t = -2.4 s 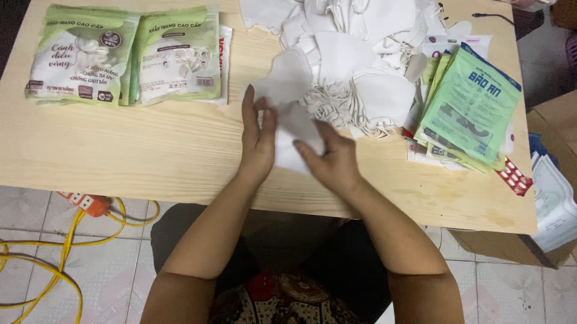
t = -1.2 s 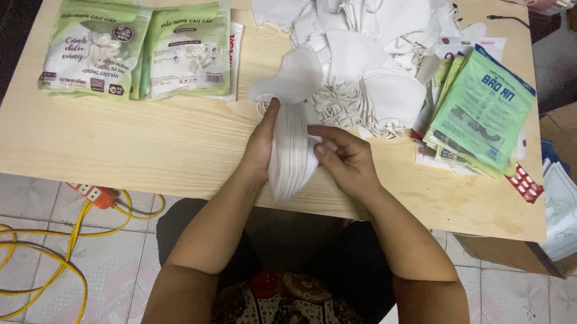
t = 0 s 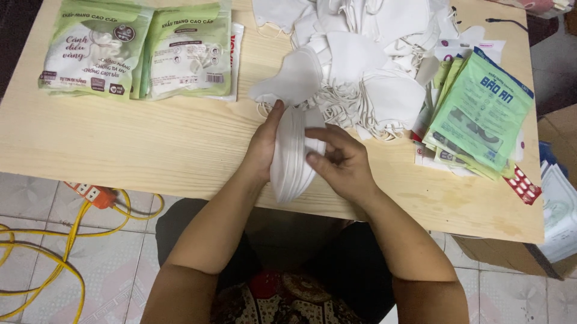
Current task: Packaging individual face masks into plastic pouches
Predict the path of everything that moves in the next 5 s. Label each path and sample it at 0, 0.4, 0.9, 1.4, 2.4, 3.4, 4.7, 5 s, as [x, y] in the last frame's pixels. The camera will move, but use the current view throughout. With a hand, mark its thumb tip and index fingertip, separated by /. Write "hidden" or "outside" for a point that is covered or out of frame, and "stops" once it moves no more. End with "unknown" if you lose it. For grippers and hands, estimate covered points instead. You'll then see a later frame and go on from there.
thick stack of white face masks: [294, 151] [295, 151] [295, 151] [295, 152] [294, 149] [294, 149] [300, 161] [336, 130]
left hand: [284, 101]/[304, 107] [290, 101]/[309, 107] [284, 102]/[303, 111] [284, 102]/[303, 112] [284, 101]/[302, 115] [277, 98]/[295, 114] [311, 126]/[295, 122] [317, 165]/[311, 130]
right hand: [308, 155]/[306, 133] [311, 152]/[316, 115] [303, 156]/[306, 133] [299, 164]/[306, 131] [308, 160]/[311, 128] [309, 157]/[305, 135] [313, 159]/[314, 132] [356, 148]/[365, 129]

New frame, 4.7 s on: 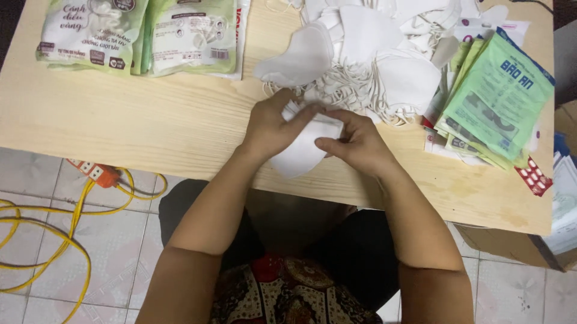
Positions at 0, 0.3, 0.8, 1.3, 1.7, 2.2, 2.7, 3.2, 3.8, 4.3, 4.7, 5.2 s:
thick stack of white face masks: [305, 144] [344, 112] [353, 127] [356, 139] [349, 127] [234, 35] [240, 35] [236, 32] [236, 31] [251, 39] [343, 124] [387, 129]
teal Bao An plastic pouch: [500, 93] [500, 93] [500, 93] [500, 93] [500, 93] [512, 92] [510, 91] [470, 94] [480, 96] [315, 117] [301, 108] [319, 107]
light green pouch with clear window: hidden hidden hidden hidden hidden hidden hidden [409, 112] [485, 110] stops
left hand: [318, 107]/[301, 102] [323, 148]/[318, 111] [339, 143]/[332, 111] [339, 144]/[346, 127] [336, 143]/[336, 120] [246, 64]/[243, 50] [245, 71]/[250, 59] [245, 64]/[240, 60] [246, 65]/[241, 62] [255, 68]/[252, 62] [333, 144]/[330, 109] [278, 102]/[262, 74]
right hand: [318, 142]/[320, 114] [363, 131]/[374, 111] [356, 152]/[368, 131] [358, 151]/[361, 132] [363, 148]/[364, 128] [451, 125]/[463, 102] [467, 133]/[461, 127] [437, 100]/[437, 98] [445, 110]/[453, 86] [296, 133]/[297, 103] [338, 142]/[343, 108] [385, 143]/[391, 114]

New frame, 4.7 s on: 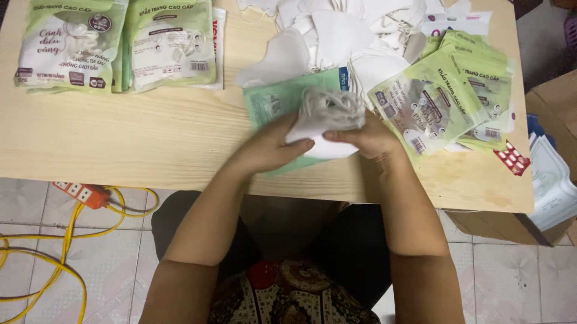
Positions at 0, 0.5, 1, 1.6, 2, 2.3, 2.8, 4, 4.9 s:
thick stack of white face masks: [326, 124] [369, 126] [398, 106] [379, 108] [369, 111] [321, 127] [310, 130] hidden hidden
teal Bao An plastic pouch: [284, 112] [303, 111] [271, 148] [259, 152] [234, 141] [243, 148] [244, 149] [278, 156] [299, 161]
left hand: [318, 144]/[313, 111] [262, 109]/[245, 83] [231, 163]/[243, 172] [329, 170]/[299, 126] [270, 149]/[271, 131] [278, 143]/[275, 141] [273, 146]/[271, 141] [326, 176]/[321, 173] [292, 126]/[298, 128]
right hand: [324, 142]/[326, 109] [369, 140]/[372, 111] [391, 116]/[400, 88] [375, 119]/[383, 92] [369, 124]/[375, 94] [327, 139]/[327, 109] [319, 150]/[315, 138] [294, 159]/[291, 148] [315, 144]/[314, 131]

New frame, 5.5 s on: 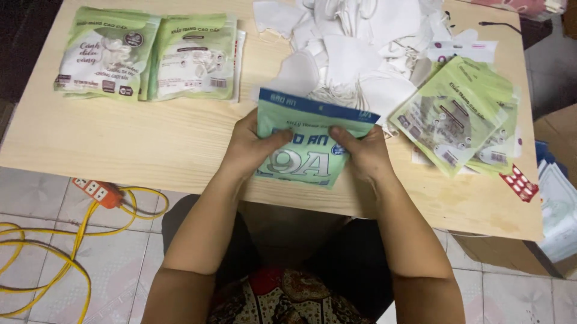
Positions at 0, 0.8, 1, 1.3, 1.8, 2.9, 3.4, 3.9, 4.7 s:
teal Bao An plastic pouch: [311, 140] [319, 134] [333, 121] [335, 122] [292, 131] [278, 59] [193, 58] [194, 53] [194, 53]
light green pouch with clear window: [449, 115] [449, 115] [449, 115] [449, 115] [449, 115] [449, 115] [449, 115] [449, 115] [507, 131]
left hand: [296, 137]/[290, 116] [281, 120]/[277, 113] [297, 144]/[293, 117] [286, 152]/[279, 107] [280, 121]/[274, 113] [261, 122]/[263, 103] [244, 126]/[254, 112] [252, 125]/[257, 109] [295, 118]/[300, 109]
right hand: [325, 130]/[333, 117] [351, 115]/[354, 107] [364, 104]/[368, 95] [368, 105]/[369, 100] [357, 106]/[343, 107] [261, 88]/[271, 74] [206, 58]/[208, 46] [226, 53]/[245, 28] [425, 120]/[433, 84]

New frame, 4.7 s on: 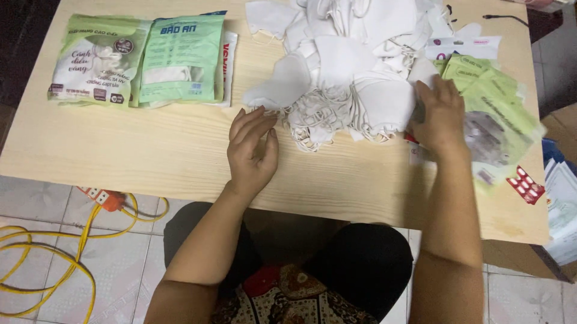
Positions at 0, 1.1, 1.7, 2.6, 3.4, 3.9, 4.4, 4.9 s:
light green pouch with clear window: [494, 133] [479, 130] stops
white folded face mask: [388, 102] [372, 103] [312, 161] [293, 148] [274, 150] [286, 151] [297, 152] [292, 148]
white folded face mask: hidden hidden [371, 101] [367, 103] [296, 152] [296, 153] hidden hidden
left hand: [272, 130]/[276, 121] [258, 108]/[262, 101] [302, 144]/[305, 122] [282, 131]/[288, 127] [278, 122]/[289, 118] [285, 131]/[295, 125] [286, 138]/[295, 143] [279, 128]/[284, 125]
right hand: [413, 122]/[419, 85] [371, 108]/[381, 90] [307, 158]/[310, 136] [366, 104]/[372, 97] [296, 135]/[299, 132] [294, 135]/[299, 134] [365, 106]/[377, 77] [371, 98]/[375, 95]

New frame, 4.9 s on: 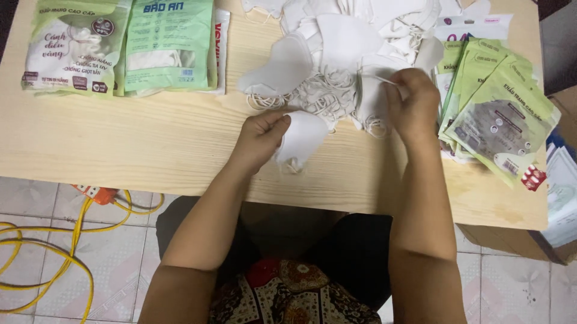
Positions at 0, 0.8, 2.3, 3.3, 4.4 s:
white folded face mask: [302, 139] [284, 144] [296, 138] [311, 143] [288, 141]
white folded face mask: [379, 90] [313, 146] hidden hidden hidden
white folded face mask: hidden [390, 92] [339, 141] hidden hidden
white folded face mask: hidden hidden [388, 84] [372, 90] [322, 145]
right hand: [387, 84]/[391, 81] [313, 120]/[317, 115] [338, 116]/[341, 109] [366, 84]/[371, 76] [321, 120]/[320, 114]

